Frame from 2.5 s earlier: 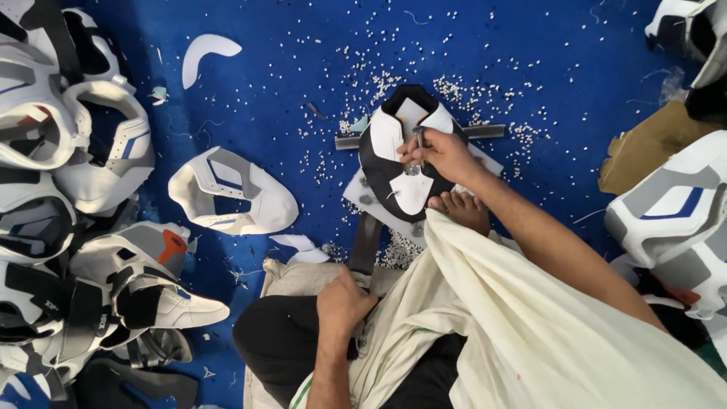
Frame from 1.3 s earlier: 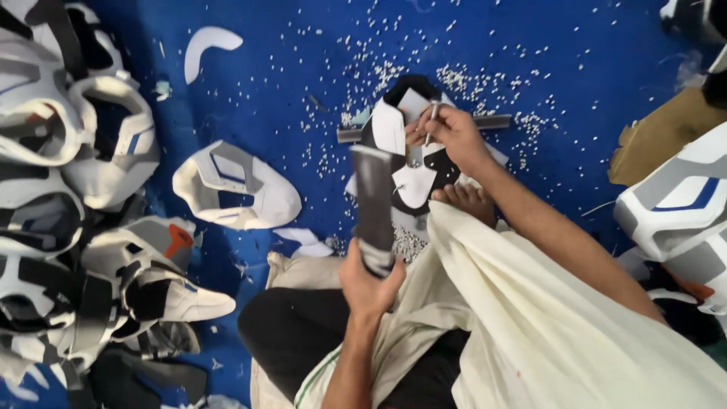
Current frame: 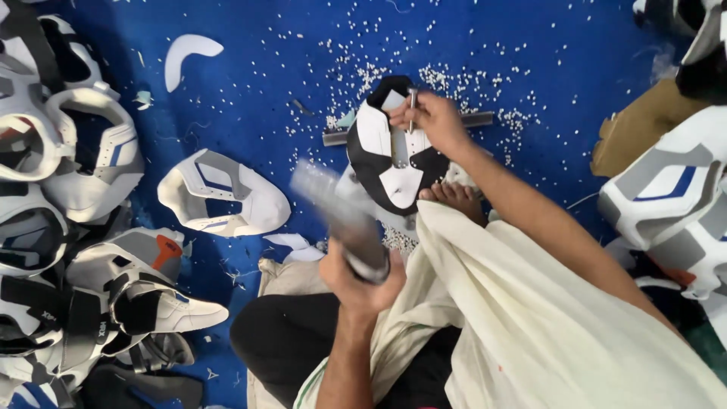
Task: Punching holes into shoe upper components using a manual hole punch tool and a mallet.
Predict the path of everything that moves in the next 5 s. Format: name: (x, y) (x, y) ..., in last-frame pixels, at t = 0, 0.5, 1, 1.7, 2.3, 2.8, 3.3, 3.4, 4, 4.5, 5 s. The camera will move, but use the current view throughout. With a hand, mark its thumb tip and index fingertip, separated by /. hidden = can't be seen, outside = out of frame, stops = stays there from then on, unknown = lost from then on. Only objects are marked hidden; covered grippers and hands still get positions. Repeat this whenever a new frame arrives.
metal hole punch: (411, 111) (417, 105) (435, 84) hidden hidden hidden hidden (387, 120) (388, 98) (425, 83) hidden
flat metal bar mallet with taped handle: (341, 222) (341, 211) (354, 216) (366, 199) (365, 204) (370, 203) (366, 194) (354, 205) (324, 202) (344, 233) (354, 256)
left hand: (400, 244)/(368, 234) (395, 247)/(367, 232) (380, 257)/(357, 247) (382, 248)/(360, 233) (381, 249)/(359, 239) (380, 249)/(361, 246) (381, 240)/(362, 231) (381, 245)/(361, 235) (374, 250)/(345, 239) (365, 273)/(338, 264) (359, 173)/(328, 172)
right hand: (407, 112)/(401, 113) (412, 107)/(406, 111) (421, 91)/(414, 94) (380, 158)/(368, 152) (382, 152)/(371, 147) (377, 152)/(370, 147) (386, 138)/(375, 138) (387, 120)/(379, 124) (380, 106)/(377, 108) (418, 87)/(410, 87) (456, 124)/(446, 116)

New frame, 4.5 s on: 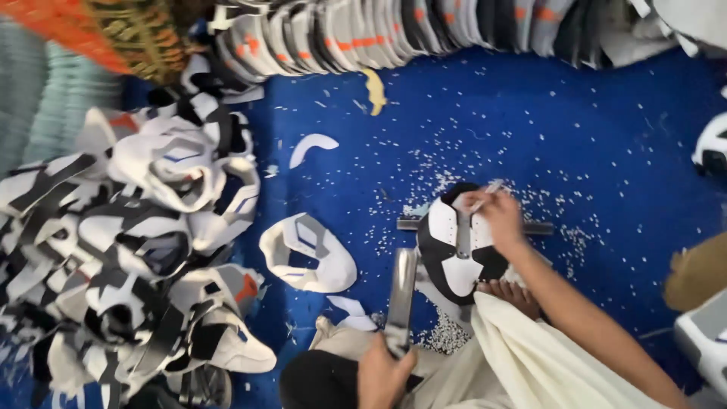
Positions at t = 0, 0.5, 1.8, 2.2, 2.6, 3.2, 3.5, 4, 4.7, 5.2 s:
metal hole punch: (488, 191) hidden (511, 155) (523, 222) (533, 278) hidden hidden hidden (554, 242) hidden
flat metal bar mallet with taped handle: (401, 301) (405, 322) stops
black and white shoe upper: hidden hidden (457, 164) (465, 238) (463, 230) stops
left hand: (413, 348)/(388, 335) (421, 256)/(394, 251) (418, 184)/(418, 163) (437, 284)/(447, 267) (430, 271)/(441, 258) (430, 276)/(440, 260) (430, 280)/(440, 263) (431, 275)/(440, 260) (438, 279)/(445, 263) (413, 237)/(406, 216)
right hand: (482, 193)/(475, 192) (516, 229)/(507, 220) (480, 168)/(480, 138) (502, 284)/(477, 251) (516, 274)/(516, 259) (494, 310)/(489, 306) (590, 287)/(590, 283) (529, 302)/(521, 288) (538, 238)/(531, 232) (540, 239)/(528, 219)

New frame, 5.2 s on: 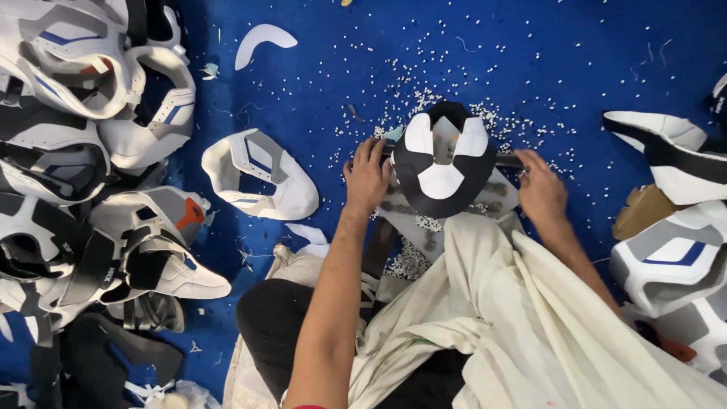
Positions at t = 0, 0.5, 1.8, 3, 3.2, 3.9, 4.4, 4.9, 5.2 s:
metal hole punch: hidden hidden (447, 167) (468, 143) (453, 152) (465, 146) (462, 154) (464, 145) (465, 138)
flat metal bar mallet with taped handle: (378, 252) hidden (382, 250) (410, 223) (385, 231) (417, 220) (430, 216) (424, 206) (390, 315)
left hand: (387, 161)/(380, 135) (424, 226)/(420, 180) (379, 302)/(360, 259) (411, 277)/(390, 259) (405, 284)/(383, 264) (423, 274)/(399, 257) (427, 267)/(405, 243) (424, 256)/(402, 243) (429, 263)/(402, 251)
right hand: (523, 173)/(515, 149) (488, 206)/(488, 158) (441, 169)/(439, 171) (456, 154)/(449, 155) (450, 155)/(446, 158) (454, 156)/(447, 157) (456, 154)/(448, 151) (463, 143)/(453, 139) (453, 146)/(449, 142)

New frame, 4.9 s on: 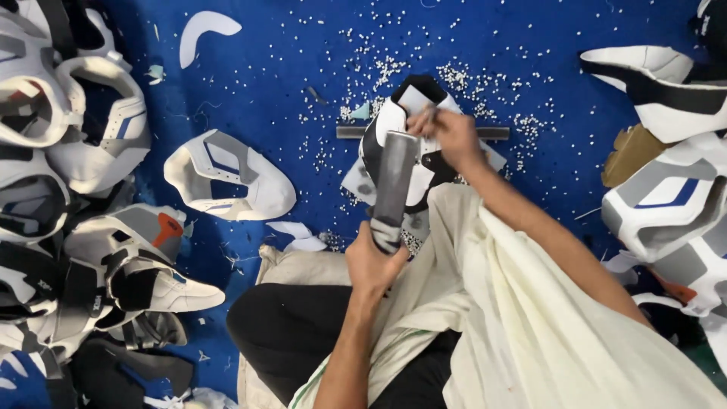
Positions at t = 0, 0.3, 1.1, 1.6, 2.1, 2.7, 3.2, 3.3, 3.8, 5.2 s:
metal hole punch: (432, 118) (431, 111) (435, 110) (401, 131) (405, 124) (404, 136) (409, 127) (410, 125) (405, 112) (485, 87)
flat metal bar mallet with taped handle: (392, 193) (365, 320) (392, 196) (331, 257) (362, 204) (374, 213) (378, 201) (382, 210) (366, 205) (355, 250)
left hand: (405, 241)/(381, 232) (408, 251)/(378, 243) (404, 240)/(382, 232) (383, 282)/(345, 261) (387, 250)/(364, 237) (391, 255)/(367, 244) (391, 249)/(367, 237) (394, 254)/(368, 242) (389, 250)/(363, 237) (362, 292)/(330, 270)
right hand: (430, 116)/(419, 114) (420, 122)/(415, 118) (435, 108)/(427, 106) (399, 142)/(393, 143) (398, 132)/(391, 134) (397, 139)/(389, 138) (399, 149)/(387, 144) (398, 131)/(392, 130) (399, 118)/(392, 120) (474, 88)/(469, 78)

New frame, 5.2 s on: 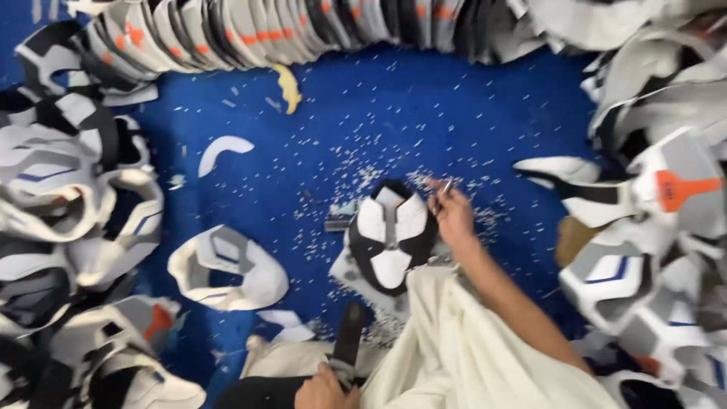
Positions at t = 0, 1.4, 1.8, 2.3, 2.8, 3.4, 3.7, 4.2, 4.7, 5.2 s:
metal hole punch: (445, 189) hidden hidden (533, 207) (510, 211) (479, 218) (462, 221) (444, 221) (428, 220) (414, 220)
flat metal bar mallet with taped handle: (346, 341) (360, 323) (360, 323) (360, 323) (360, 323) (360, 323) (360, 323) (360, 323) (360, 323) (360, 329)
black and white shoe upper: (577, 189) (577, 189) (577, 189) (577, 189) (562, 164) (357, 234) (390, 233) (389, 207) (394, 220) (395, 215)
white square cutting board: (386, 278) (400, 254) (398, 252) (420, 234) (397, 241) stops
left hand: (355, 387)/(322, 365) (367, 258)/(342, 235) (365, 257)/(350, 237) (357, 294)/(339, 260) (348, 318)/(340, 302) (343, 242)/(315, 229) (359, 245)/(354, 228) (369, 253)/(381, 231) (400, 287)/(406, 266) (370, 358)/(347, 326)
right hand: (437, 190)/(432, 183) (451, 235)/(461, 226) (450, 233)/(464, 225) (520, 205)/(515, 207) (586, 134)/(602, 129) (407, 266)/(396, 263) (430, 237)/(440, 207) (433, 223)/(409, 202) (433, 249)/(415, 236) (409, 224)/(407, 224)

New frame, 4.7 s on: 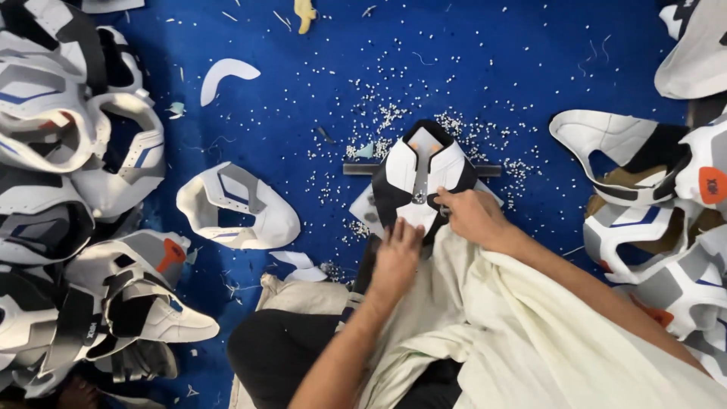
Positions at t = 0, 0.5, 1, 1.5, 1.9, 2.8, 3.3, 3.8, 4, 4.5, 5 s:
metal hole punch: (459, 182) (441, 178) (430, 179) (431, 189) (442, 164) (435, 168) (446, 165) (447, 143) (440, 152) (448, 147) (453, 143)
flat metal bar mallet with taped handle: (362, 278) (367, 285) (365, 286) (329, 367) (382, 243) (313, 322) (388, 248) (384, 230) (340, 359) (376, 242) (378, 241)
left hand: (415, 249)/(425, 227) (378, 320)/(356, 286) (375, 328)/(349, 296) (391, 348)/(358, 301) (406, 290)/(385, 272) (406, 307)/(381, 294) (417, 290)/(392, 268) (409, 276)/(387, 257) (411, 303)/(379, 288) (413, 293)/(387, 268) (398, 291)/(374, 276)
right hand: (456, 211)/(437, 195) (435, 183)/(433, 182) (426, 188)/(424, 189) (422, 199)/(415, 188) (434, 173)/(427, 180) (429, 171)/(425, 173) (438, 169)/(435, 170) (438, 148)/(434, 151) (435, 156)/(431, 157) (443, 144)/(439, 147) (459, 138)/(450, 136)

